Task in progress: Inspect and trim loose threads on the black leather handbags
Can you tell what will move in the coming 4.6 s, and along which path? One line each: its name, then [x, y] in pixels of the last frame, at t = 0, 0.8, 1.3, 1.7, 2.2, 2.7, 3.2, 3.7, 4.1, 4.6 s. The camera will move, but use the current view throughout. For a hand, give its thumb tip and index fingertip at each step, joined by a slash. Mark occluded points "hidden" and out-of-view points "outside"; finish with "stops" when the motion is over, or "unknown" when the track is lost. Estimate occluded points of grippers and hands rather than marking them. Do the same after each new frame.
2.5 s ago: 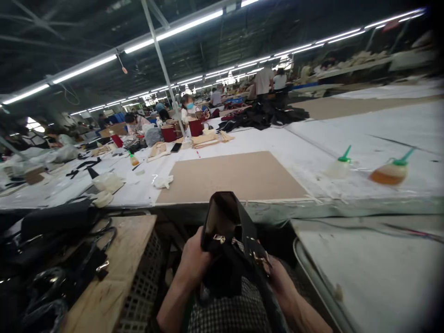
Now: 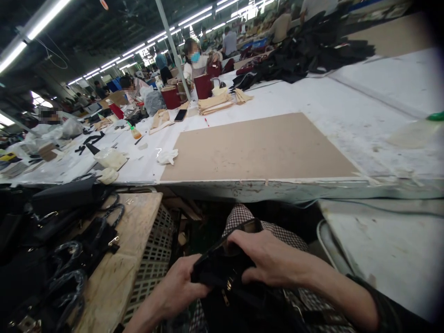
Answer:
black leather handbag: [236, 287] [251, 305] [249, 306] [251, 316] [249, 323] [255, 306] [256, 285] [255, 284] [247, 268] [241, 263]
left hand: [209, 286]/[210, 283] [217, 312]/[228, 300] [218, 308]/[222, 300] [221, 309]/[225, 300] [218, 310]/[229, 291] [223, 298]/[226, 294] [220, 285]/[229, 261] [239, 258]/[239, 258] [230, 266]/[229, 262] [219, 255]/[220, 254]
right hand: [247, 277]/[233, 252] [247, 296]/[227, 288] [243, 282]/[236, 277] [245, 297]/[224, 281] [226, 291]/[230, 293] [259, 271]/[260, 274] [261, 274]/[266, 273] [257, 268]/[260, 270] [262, 227]/[258, 233] [245, 222]/[250, 226]

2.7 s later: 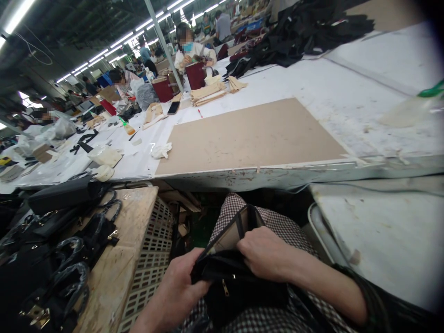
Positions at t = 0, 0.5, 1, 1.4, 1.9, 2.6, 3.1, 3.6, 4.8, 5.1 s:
black leather handbag: [241, 282] [243, 264] [242, 263] [233, 249] [229, 245] [228, 253] [231, 256] [232, 255] [233, 252] [234, 251]
left hand: [211, 277]/[214, 273] [210, 266]/[219, 244] [227, 241]/[228, 241] [217, 248]/[218, 245] [208, 239]/[211, 239] [205, 242]/[204, 227] [205, 234]/[204, 242] [208, 230]/[203, 236] [226, 221]/[227, 226] [228, 221]/[229, 226]
right hand: [247, 252]/[249, 254] [248, 254]/[253, 253] [244, 249]/[248, 251] [248, 211]/[245, 217] [233, 208]/[239, 212] [235, 210]/[237, 215] [238, 214]/[242, 219] [238, 212]/[244, 218] [242, 219]/[247, 223] [241, 215]/[247, 220]

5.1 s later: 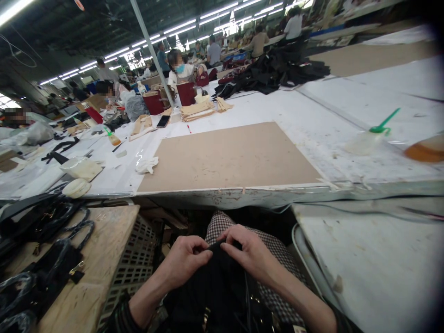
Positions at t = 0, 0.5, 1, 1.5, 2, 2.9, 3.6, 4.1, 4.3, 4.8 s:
black leather handbag: [216, 291] [215, 294] [216, 305] [220, 307] [242, 315] [252, 304] [249, 304] [242, 302] stops
left hand: [212, 253]/[212, 258] [220, 255]/[217, 255] [221, 253]/[216, 249] [225, 259]/[220, 249] [210, 292]/[225, 269] [226, 258]/[219, 261] [234, 259]/[225, 262] [215, 273]/[215, 264] [222, 274]/[221, 266] [222, 260]/[223, 268]
right hand: [225, 245]/[231, 252] [226, 244]/[233, 247] [225, 243]/[225, 234] [256, 305]/[259, 258] [289, 319]/[267, 270] [276, 284]/[269, 280] [264, 277]/[261, 285] [246, 273]/[242, 276] [247, 270]/[239, 273] [233, 261]/[232, 271]

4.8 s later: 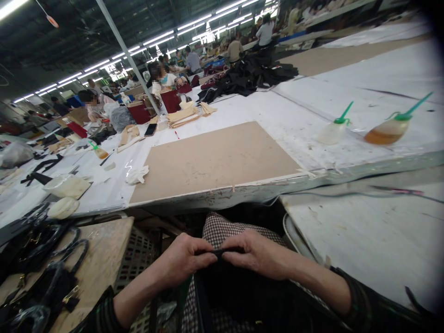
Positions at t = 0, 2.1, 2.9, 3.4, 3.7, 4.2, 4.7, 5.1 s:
black leather handbag: [239, 294] [220, 278] [207, 293] [202, 290] [205, 290] [209, 289] [212, 286] [209, 291]
left hand: [216, 258]/[218, 266] [193, 288]/[194, 283] [185, 287]/[187, 280] [179, 287]/[177, 282] [181, 285]/[186, 279] [185, 280]/[188, 277] [185, 282]/[192, 279] [188, 278]/[187, 293]
right hand: [226, 256]/[226, 267] [259, 232]/[254, 234] [210, 250]/[214, 250] [217, 258]/[224, 260] [219, 259]/[225, 261] [222, 256]/[229, 260] [220, 254]/[228, 259] [216, 246]/[217, 249]

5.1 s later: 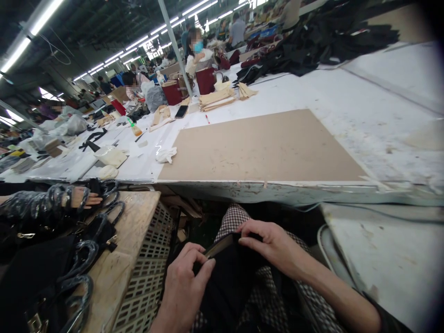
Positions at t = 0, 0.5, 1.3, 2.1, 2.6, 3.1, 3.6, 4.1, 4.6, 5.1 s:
black leather handbag: [230, 277] [230, 274] [230, 273] [232, 272] [233, 272] [234, 270] [245, 268] [281, 297] [302, 313] [287, 312]
left hand: [210, 259]/[208, 272] [216, 258]/[210, 250] [231, 240]/[227, 251] [233, 241]/[227, 250] [237, 244]/[229, 254] [247, 238]/[242, 247] [251, 241]/[250, 236] [233, 250]/[250, 252] [284, 279]/[281, 277] [285, 284]/[284, 282]
right hand: [241, 238]/[242, 241] [243, 233]/[251, 242] [238, 233]/[244, 240] [254, 241]/[262, 248] [253, 234]/[261, 244] [254, 234]/[262, 243] [300, 302]/[296, 248] outside/[338, 315] [354, 324]/[349, 307] [304, 297]/[282, 280]

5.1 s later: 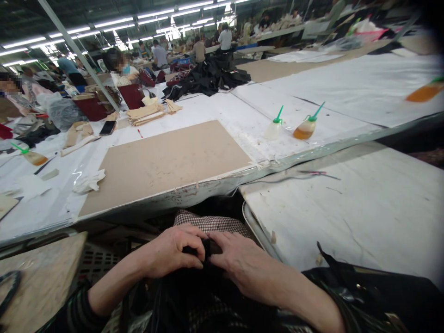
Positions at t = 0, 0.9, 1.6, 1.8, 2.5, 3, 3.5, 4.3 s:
black leather handbag: [212, 291] [211, 281] [209, 285] [207, 287] [222, 270] [228, 271] [229, 275] [224, 281]
left hand: [206, 268]/[205, 267] [205, 256]/[201, 257] [203, 267]/[202, 266] [205, 266]/[204, 265] [203, 243]/[199, 247] [205, 236]/[199, 241] [207, 237]/[201, 241] [205, 240]/[199, 243]
right hand: [224, 269]/[210, 265] [228, 255]/[230, 260] [227, 260]/[221, 264] [230, 266]/[222, 270] [245, 251]/[236, 237] [250, 246]/[243, 255] [238, 250]/[246, 258] [217, 247]/[219, 251]

